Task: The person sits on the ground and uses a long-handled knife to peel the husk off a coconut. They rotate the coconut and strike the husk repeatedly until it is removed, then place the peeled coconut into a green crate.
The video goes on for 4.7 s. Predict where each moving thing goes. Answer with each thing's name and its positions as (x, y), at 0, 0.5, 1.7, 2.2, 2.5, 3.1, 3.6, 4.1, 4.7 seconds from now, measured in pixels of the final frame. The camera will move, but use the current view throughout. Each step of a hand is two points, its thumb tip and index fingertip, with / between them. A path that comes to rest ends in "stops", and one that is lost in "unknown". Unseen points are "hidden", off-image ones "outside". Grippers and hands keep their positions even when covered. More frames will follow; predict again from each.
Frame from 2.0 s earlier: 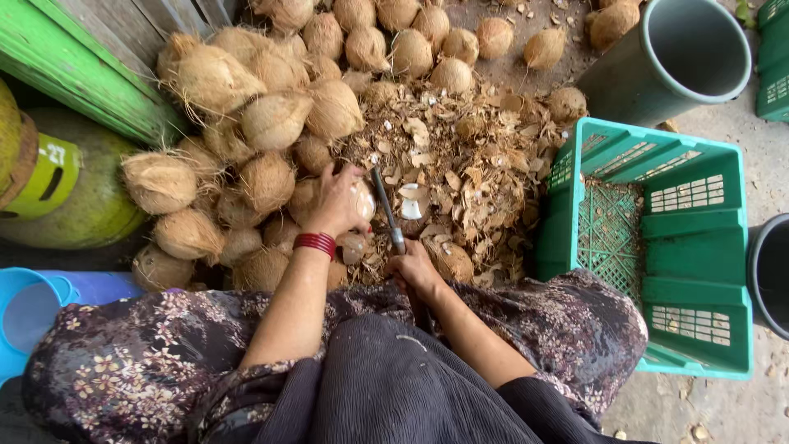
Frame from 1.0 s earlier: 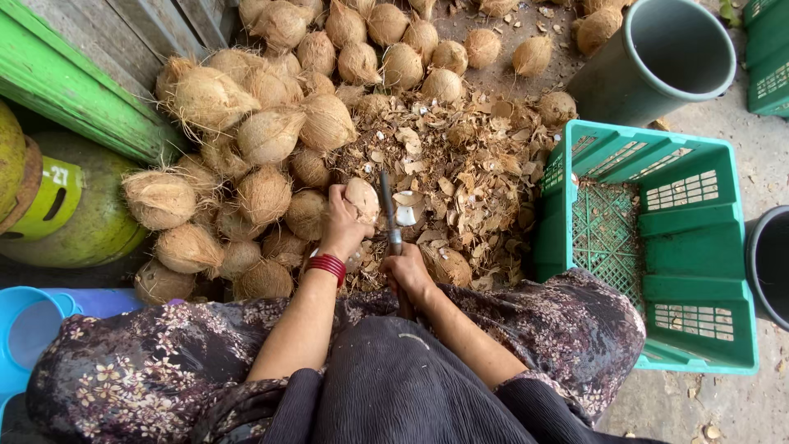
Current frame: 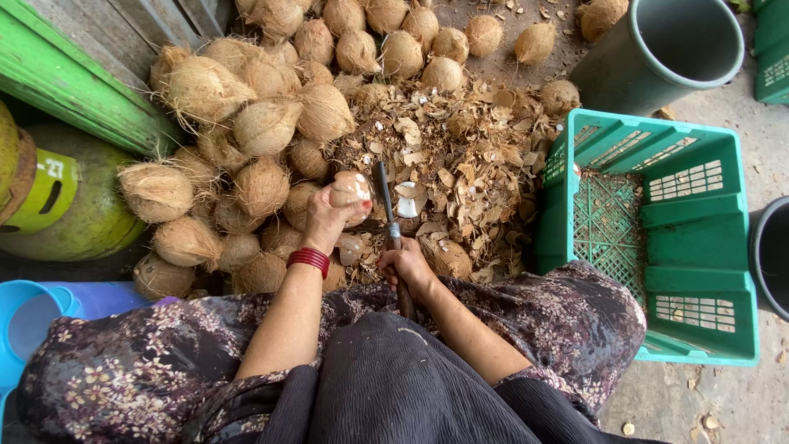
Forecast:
long-handled knife: (393, 231) (388, 233) (374, 229) (385, 230) (398, 226) (380, 237) (391, 230) (392, 228) (390, 240)
peeled coconut: (349, 196) (337, 203) (335, 195) (333, 200) (328, 200) (346, 208) (343, 202) (336, 199) (541, 224)
left hand: (367, 206)/(352, 188) (312, 173)/(327, 180) (322, 170)/(329, 173) (322, 171)/(328, 176) (313, 182)/(329, 176) (343, 173)/(350, 180) (339, 176)/(340, 178) (327, 183)/(327, 180) (560, 246)/(550, 233)
right hand: (381, 262)/(386, 258) (380, 264)/(385, 260) (365, 258)/(370, 254) (374, 260)/(378, 257) (391, 254)/(393, 250) (377, 262)/(379, 255) (388, 257)/(387, 251) (388, 258)/(387, 259) (389, 266)/(389, 263)

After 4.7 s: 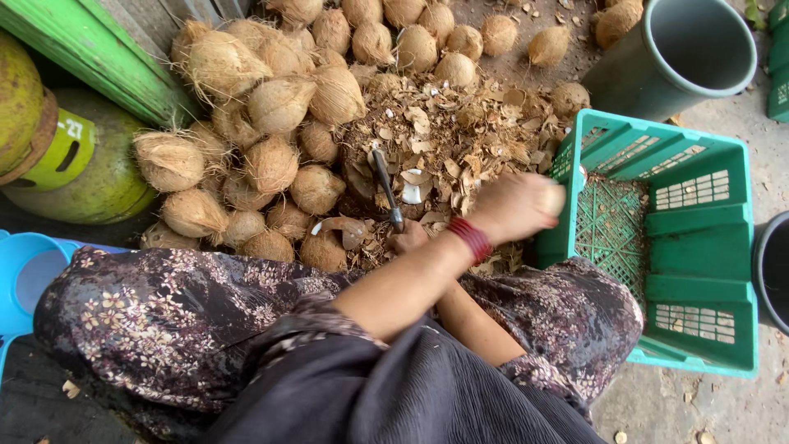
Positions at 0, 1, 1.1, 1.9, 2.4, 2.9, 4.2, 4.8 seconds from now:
long-handled knife: (397, 218) (404, 220) (401, 221) (390, 227) (387, 226) (402, 213) (431, 212) (413, 230)
peeled coconut: (542, 200) (633, 287) stops
large brown-skinned coconut piece: (346, 231) (351, 230) (358, 215) (625, 246) stops
small white coconut piece with shell: (412, 192) (412, 192) (412, 192) (412, 192) (415, 185) (410, 114) (365, 177) (360, 185)
left hand: (560, 224)/(551, 212) (372, 229)/(364, 233) (375, 210)/(364, 197) (418, 187)/(421, 169) (405, 161)/(415, 151) (391, 107)/(390, 114) (349, 171)/(356, 165) (349, 168)/(345, 162)
right hand: (394, 243)/(394, 240) (396, 246)/(401, 237) (395, 248)/(401, 243) (401, 247)/(404, 236) (402, 245)/(401, 237) (398, 243)/(397, 235) (418, 224)/(422, 225) (399, 247)/(403, 247)

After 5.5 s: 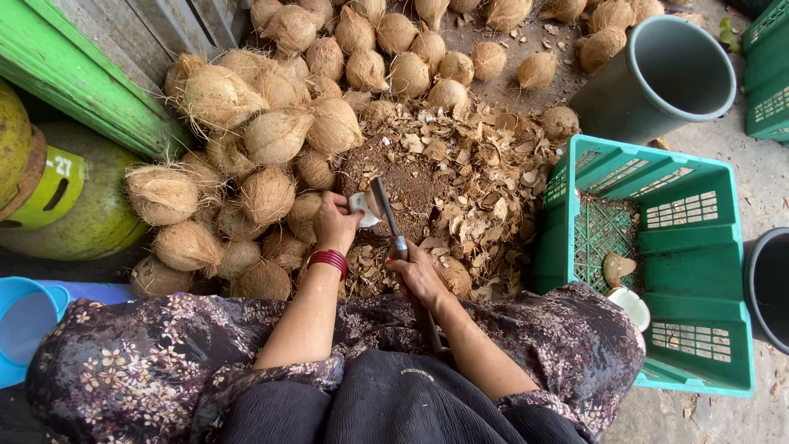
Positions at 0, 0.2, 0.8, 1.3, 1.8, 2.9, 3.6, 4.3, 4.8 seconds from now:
long-handled knife: (401, 245) (401, 245) (393, 242) (390, 242) (394, 236) (401, 233) (402, 229) (399, 243) (400, 238)
left hand: (362, 215)/(346, 202) (361, 217)/(350, 207) (358, 214)/(347, 209) (362, 215)/(349, 210) (363, 218)/(351, 212) (367, 213)/(361, 212) (368, 210)/(365, 215) stops

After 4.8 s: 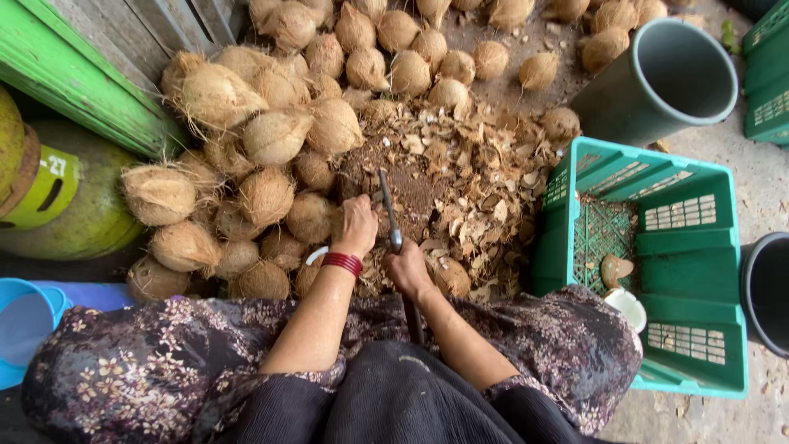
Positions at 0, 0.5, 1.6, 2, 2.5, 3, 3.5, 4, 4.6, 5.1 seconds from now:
small white coconut piece with shell: (367, 202) (370, 197) (363, 198) (368, 204) (387, 207) (361, 197) (367, 207) (365, 208) (371, 208) (371, 204)
left hand: (370, 207)/(367, 213) (372, 209)/(364, 208) (364, 209)/(361, 193) (369, 206)/(362, 194) (391, 217)/(378, 198) (365, 202)/(358, 205) (367, 223)/(364, 224) stops

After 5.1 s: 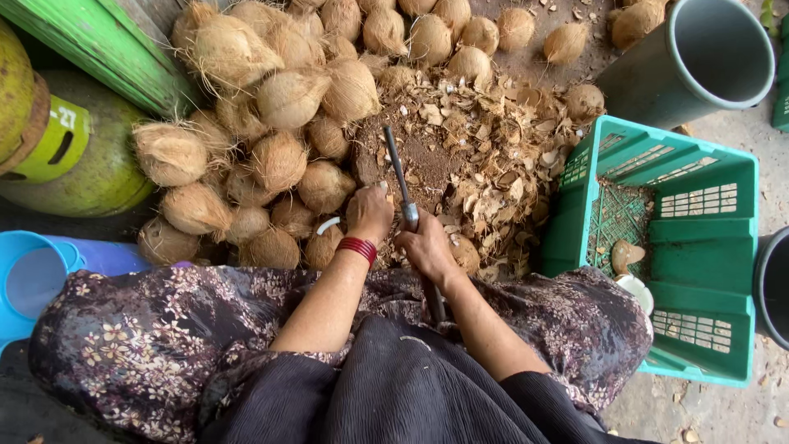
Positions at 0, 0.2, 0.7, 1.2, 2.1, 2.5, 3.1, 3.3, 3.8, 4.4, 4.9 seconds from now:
long-handled knife: (411, 213) (405, 227) (409, 223) (410, 224) (406, 238) (425, 221) (429, 214) (409, 214) (435, 218) (415, 221) (447, 205)
small white coconut piece with shell: (382, 189) (379, 193) (382, 191) (380, 198) (375, 197) (347, 174) (646, 280) stops
curved white coconut sliver: (328, 224) (328, 224) (328, 224) (328, 224) (328, 224) (328, 224) (328, 224) (335, 215) (467, 231) (648, 252) (648, 252)
left hand: (379, 205)/(380, 211) (381, 203)/(378, 209) (381, 199)/(382, 214) (379, 202)/(380, 212) (378, 199)/(378, 200) (357, 182)/(354, 182) (335, 163)/(338, 148) (330, 219)/(322, 220) (388, 190)/(383, 194) (385, 168)/(380, 148) (259, 204)/(254, 198)
right hand: (405, 245)/(404, 237) (398, 253)/(401, 250) (400, 251)/(401, 249) (403, 251)/(406, 246) (394, 258)/(398, 253) (409, 243)/(412, 239) (415, 242)/(416, 234) (399, 237)/(405, 234) (415, 237)/(422, 240) (406, 248)/(410, 244) (430, 230)/(434, 230)

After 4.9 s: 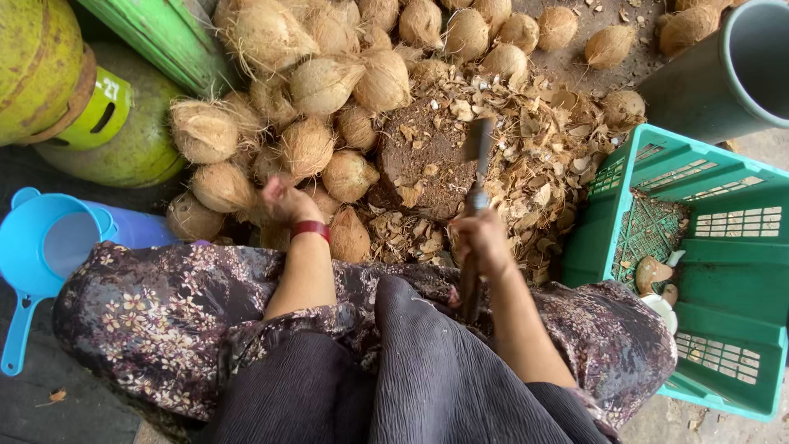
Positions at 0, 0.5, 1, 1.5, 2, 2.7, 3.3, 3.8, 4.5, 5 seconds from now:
long-handled knife: (476, 202) (522, 208) (478, 212) (487, 197) (459, 210) (452, 211) (462, 219) (441, 219) (432, 230) (443, 217)
coconut with fibrous husk: (306, 147) (307, 149) (334, 168) (409, 184) (411, 176) (393, 202) (404, 193) (387, 183) (343, 171) (402, 171)
left hand: (287, 186)/(282, 180) (311, 149)/(274, 136) (326, 159)/(328, 152) (410, 205)/(400, 155) (413, 198)/(401, 152) (397, 219)/(388, 161) (385, 170)/(385, 158) (376, 159)/(356, 163) (314, 151)/(330, 159) (404, 203)/(394, 140)
right hand: (456, 226)/(461, 226) (494, 220)/(494, 218) (459, 233)/(462, 231) (462, 221)/(469, 220) (446, 235)/(445, 231) (437, 235)/(440, 230) (457, 241)/(461, 231) (414, 240)/(423, 239) (422, 259)/(426, 254) (430, 240)/(432, 236)

